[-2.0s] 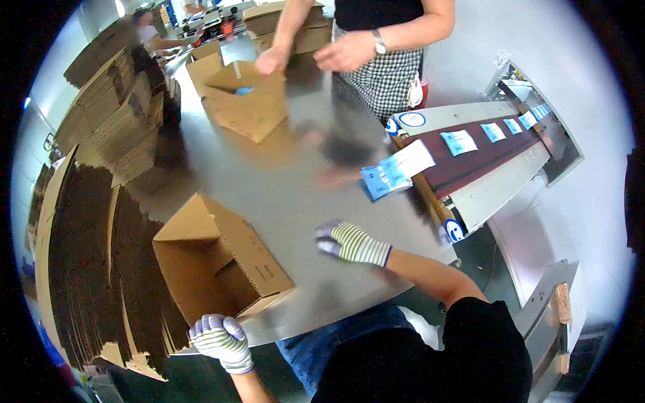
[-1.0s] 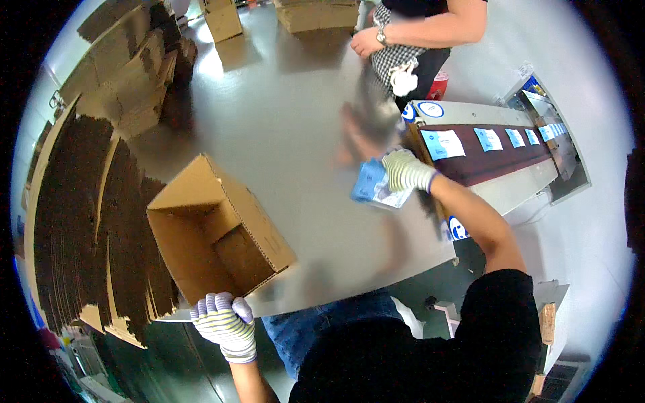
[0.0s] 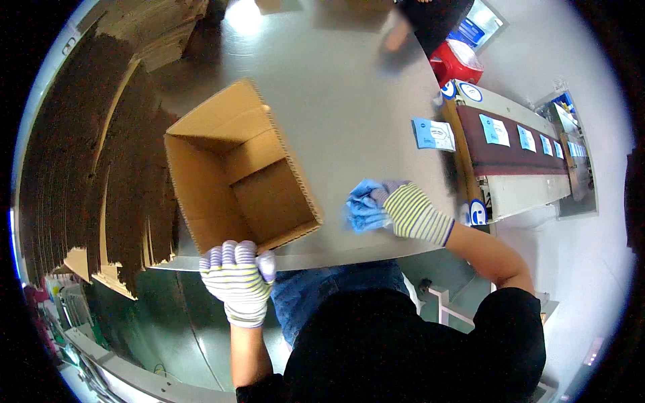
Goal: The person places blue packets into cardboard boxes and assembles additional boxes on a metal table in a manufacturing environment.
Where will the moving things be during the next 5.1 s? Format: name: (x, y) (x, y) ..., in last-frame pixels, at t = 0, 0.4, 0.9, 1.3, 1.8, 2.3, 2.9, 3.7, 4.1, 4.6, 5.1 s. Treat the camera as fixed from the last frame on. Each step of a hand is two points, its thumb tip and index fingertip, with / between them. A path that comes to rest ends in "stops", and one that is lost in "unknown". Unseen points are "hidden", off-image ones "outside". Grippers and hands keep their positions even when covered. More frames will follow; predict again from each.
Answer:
brown cardboard box: (242, 171) (242, 146) (248, 183) (260, 192) (256, 194) (256, 193) (269, 185) (264, 193) stops
bunch of blue packets: (370, 207) (271, 210) (275, 225) (294, 227) stops
bunch of blue packets: (433, 134) (433, 134) (433, 134) (433, 134) (433, 134) (433, 133) (399, 158) (277, 196) stops
left hand: (267, 247)/(250, 247) (308, 269)/(293, 269) (304, 280)/(300, 277) (310, 278)/(291, 273) (306, 280)/(285, 275) (308, 279)/(286, 273) (303, 274)/(300, 272) (301, 280)/(296, 273) (307, 275)/(290, 270) stops
right hand: (379, 212)/(376, 198) (291, 214)/(267, 183) (309, 278)/(280, 257) (455, 128)/(455, 115) (460, 112)/(461, 102) (447, 130)/(434, 112) (390, 201)/(380, 147) (354, 214)/(345, 173) (471, 122)/(473, 112) (467, 113)/(466, 103) (447, 114)/(445, 101)

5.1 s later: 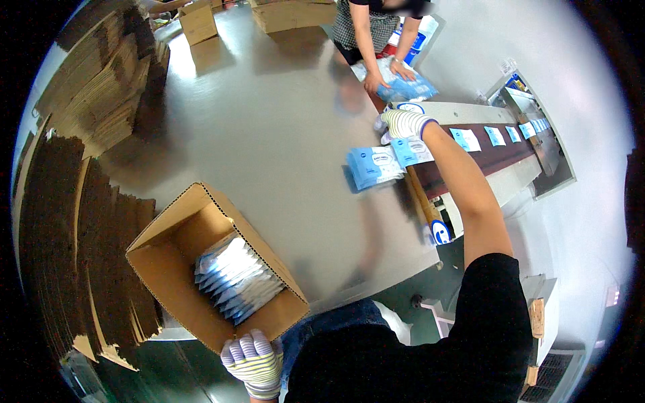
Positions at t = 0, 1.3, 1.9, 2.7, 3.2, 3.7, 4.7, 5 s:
brown cardboard box: (216, 266) (239, 245) (260, 236) (193, 8) stops
brown cardboard box: hidden hidden hidden hidden hidden (183, 295) (200, 283) (194, 290)
bunch of blue packets: (375, 166) (340, 230) (185, 258) hidden hidden hidden hidden hidden
left hand: (272, 335)/(253, 331) (270, 332)/(262, 330) (281, 337)/(274, 331) unknown
right hand: (388, 141)/(384, 127) (340, 237)/(349, 208) (212, 246)/(180, 224) (188, 172)/(173, 146) (238, 247)/(220, 220) (267, 217)/(247, 145) (290, 184)/(297, 169) (284, 188)/(290, 172)

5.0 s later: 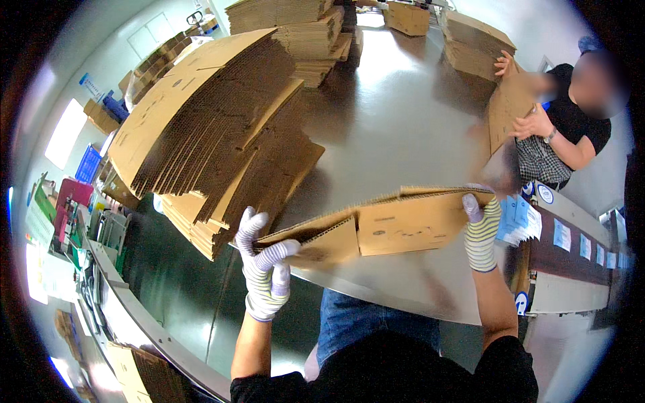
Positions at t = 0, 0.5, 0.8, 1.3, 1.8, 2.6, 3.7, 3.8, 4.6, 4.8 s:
brown cardboard box: (368, 228) (380, 222) (373, 226) (390, 217) (367, 194) (328, 203) (330, 199) stops
bunch of blue packets: hidden hidden hidden hidden hidden (511, 224) (511, 224) (511, 224) (499, 218) (499, 222)
left hand: (291, 264)/(294, 245) (355, 231)/(332, 236) (371, 208)/(376, 188) (342, 250)/(328, 235) (352, 273)/(350, 248) (326, 256)/(323, 242) (347, 240)/(324, 235) (347, 241)/(325, 236) (344, 241)/(324, 235) (349, 243)/(326, 235)
right hand: (464, 197)/(468, 190) (434, 207)/(426, 179) (390, 201)/(398, 190) (418, 196)/(461, 126) (369, 284)/(372, 256) (432, 261)/(436, 257) (430, 255)/(433, 253) (430, 255)/(433, 253) (491, 221)/(493, 214) (512, 225)/(507, 202)

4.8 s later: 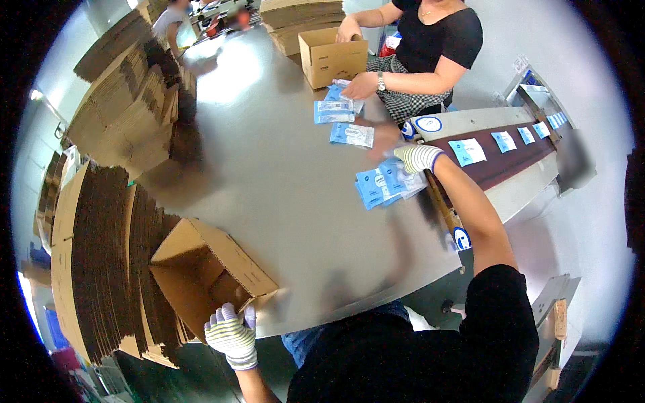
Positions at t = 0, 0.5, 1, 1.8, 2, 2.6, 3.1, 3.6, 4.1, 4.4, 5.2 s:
brown cardboard box: (209, 277) (209, 274) (210, 275) (209, 276) (211, 275) (212, 273) (211, 271) (209, 271) (207, 275) (209, 271) (252, 276)
bunch of blue packets: (388, 183) (346, 247) (365, 230) (346, 236) (357, 242) (349, 255) (322, 269) (352, 262) (338, 249) (332, 265) (263, 302)
left hand: (250, 304)/(229, 308) (249, 300)/(231, 302) (250, 302)/(231, 304) (251, 304)/(229, 306) (248, 302)/(230, 303) (247, 302)/(229, 303) (250, 300)/(230, 302) (249, 304)/(231, 305) (245, 309)/(228, 305) (248, 307)/(233, 305) (320, 325)/(317, 321)
right hand: (406, 175)/(389, 157) (365, 268)/(359, 231) (364, 241)/(378, 214) (356, 207)/(359, 195) (379, 230)/(380, 217) (365, 273)/(376, 239) (338, 272)/(327, 245) (372, 259)/(353, 236) (360, 260)/(350, 232) (341, 280)/(334, 243) (282, 293)/(264, 277)

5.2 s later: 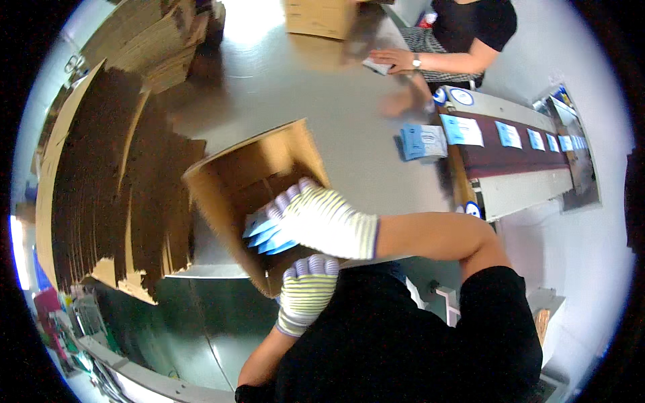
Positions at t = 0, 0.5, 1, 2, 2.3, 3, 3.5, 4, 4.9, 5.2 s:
brown cardboard box: (260, 201) (338, 151) (306, 152) (202, 217) (297, 152) (335, 143) (319, 142) (283, 147) (99, 247) hidden
bunch of blue packets: (270, 232) (279, 218) stops
bunch of blue packets: (423, 142) (423, 142) (418, 147) (262, 197) (256, 194) stops
bunch of blue packets: hidden hidden hidden (425, 142) (425, 142) (425, 142) (425, 142) (419, 154) (223, 176) (258, 154)
left hand: (325, 269)/(322, 264) (302, 260)/(303, 241) (306, 262)/(305, 244) (324, 266)/(323, 248) (307, 253)/(303, 244) (305, 255)/(300, 247) (305, 256)/(301, 246) (309, 260)/(306, 251) (309, 259)/(304, 248) (190, 262)/(174, 244)
right hand: (292, 225)/(275, 204) (428, 117)/(426, 102) (426, 152)/(428, 146) (279, 251)/(252, 229) (371, 192)/(369, 162) (500, 135)/(498, 128) (482, 137)/(472, 125) (425, 164)/(428, 143) (244, 201)/(219, 159) (298, 251)/(267, 231)

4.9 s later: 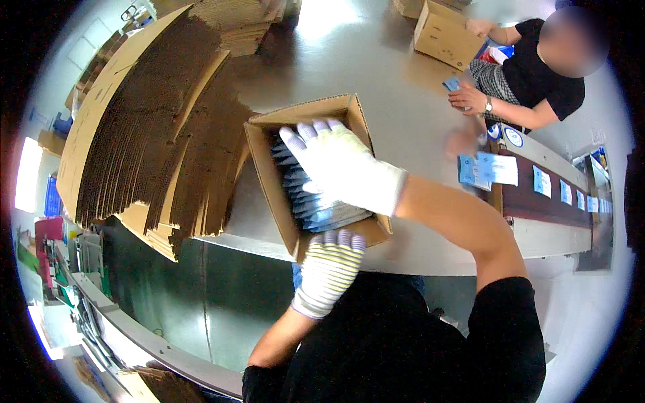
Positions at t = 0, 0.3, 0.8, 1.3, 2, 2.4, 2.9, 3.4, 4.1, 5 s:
brown cardboard box: (316, 176) hidden outside outside outside outside outside outside outside hidden
brown cardboard box: hidden hidden (101, 94) (87, 109) (294, 164) (359, 172) (348, 189) (340, 183) (315, 169) (313, 180)
bunch of blue packets: (292, 153) (331, 142) hidden hidden hidden hidden hidden hidden hidden hidden
left hand: (351, 253)/(350, 243) (239, 228)/(230, 206) (100, 207)/(74, 197) (89, 203)/(65, 187) (206, 372)/(194, 354) (246, 155)/(212, 140) (299, 219)/(317, 199) (347, 198)/(344, 192) (318, 175)/(309, 148) (246, 227)/(212, 205)
right hand: (307, 183)/(292, 136) (346, 243)/(322, 217) (294, 115)/(291, 86) (347, 191)/(345, 169) (469, 119)/(472, 90) (469, 158)/(462, 143) (413, 157)/(418, 133) (359, 220)/(381, 202) (314, 153)/(312, 145) (331, 229)/(345, 198)

